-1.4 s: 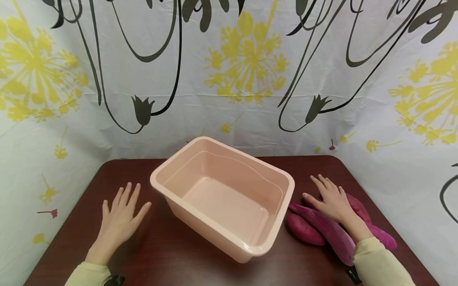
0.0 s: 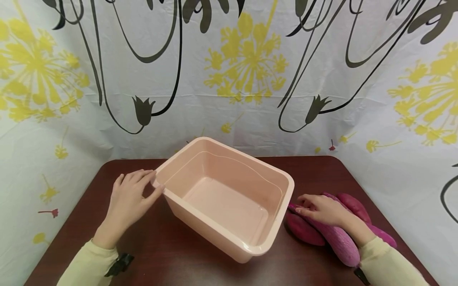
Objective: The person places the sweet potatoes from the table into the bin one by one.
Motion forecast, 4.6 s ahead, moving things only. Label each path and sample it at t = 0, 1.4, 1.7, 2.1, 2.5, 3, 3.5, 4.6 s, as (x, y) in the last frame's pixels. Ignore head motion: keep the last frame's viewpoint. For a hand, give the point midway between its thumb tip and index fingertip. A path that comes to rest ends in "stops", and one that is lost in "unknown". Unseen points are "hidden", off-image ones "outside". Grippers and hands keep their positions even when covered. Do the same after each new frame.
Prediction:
plump purple sweet potato: (305, 230) (302, 235) (301, 236) (301, 238) (301, 238) (302, 238) (308, 233) (318, 206)
right hand: (301, 206) (298, 230) (296, 232) (293, 236) (294, 235) (295, 234) (300, 229) (313, 203)

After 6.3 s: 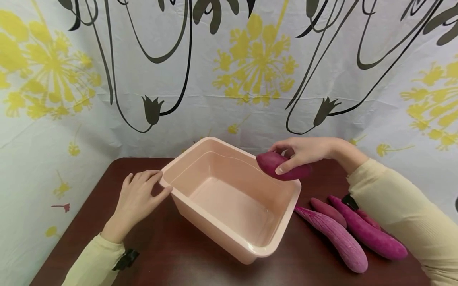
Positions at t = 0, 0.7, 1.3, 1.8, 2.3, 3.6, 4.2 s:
plump purple sweet potato: (283, 166) (251, 161) (226, 166) (217, 176) (213, 189) (222, 212) (224, 216)
right hand: (276, 165) (243, 160) (219, 166) (211, 177) (209, 191) (217, 214) (219, 219)

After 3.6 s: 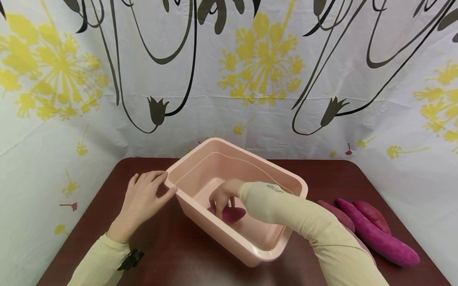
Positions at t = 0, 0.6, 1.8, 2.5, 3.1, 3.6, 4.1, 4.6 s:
right hand: (221, 216) (223, 221) (220, 211) (231, 182) (259, 172) (288, 171) (306, 180) (321, 191)

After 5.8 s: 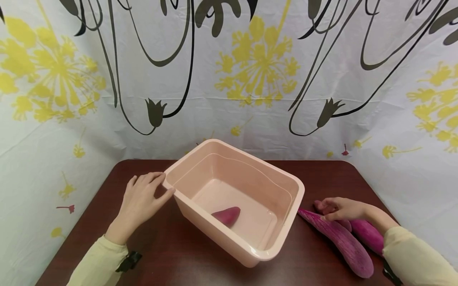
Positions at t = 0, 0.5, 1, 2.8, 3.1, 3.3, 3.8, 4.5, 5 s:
streaked light purple eggplant: (344, 238) (344, 238) (342, 241) (338, 245) (337, 243) (336, 242) (342, 237) (350, 227) (356, 221)
right hand: (324, 215) (325, 218) (326, 224) (318, 230) (318, 229) (318, 226) (322, 222) (330, 212) (336, 206)

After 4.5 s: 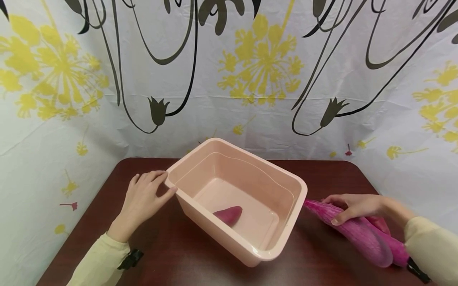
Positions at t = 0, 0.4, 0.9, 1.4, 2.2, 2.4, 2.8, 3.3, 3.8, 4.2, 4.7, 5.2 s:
streaked light purple eggplant: (354, 229) (359, 223) (367, 215) (371, 199) (357, 170) (348, 164) (329, 157) (307, 155) (289, 154) (274, 154) (258, 156) (244, 161)
right hand: (333, 213) (339, 206) (346, 198) (352, 184) (343, 154) (333, 150) (313, 144) (290, 143) (273, 143) (258, 146) (242, 150) (230, 154)

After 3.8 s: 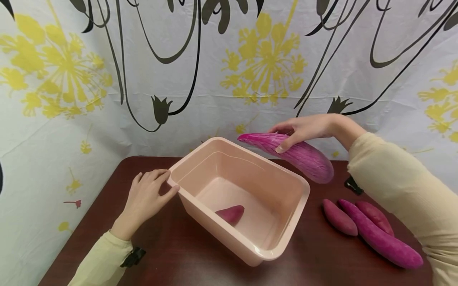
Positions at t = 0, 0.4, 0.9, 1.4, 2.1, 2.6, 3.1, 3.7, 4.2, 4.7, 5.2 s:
streaked light purple eggplant: (292, 153) (278, 152) (259, 154) (244, 158) (236, 172) (235, 186) (238, 196) (238, 203) (239, 205) (239, 207) (239, 201)
right hand: (276, 142) (260, 145) (244, 149) (232, 153) (226, 170) (224, 186) (227, 198) (228, 204) (229, 207) (227, 206) (225, 196)

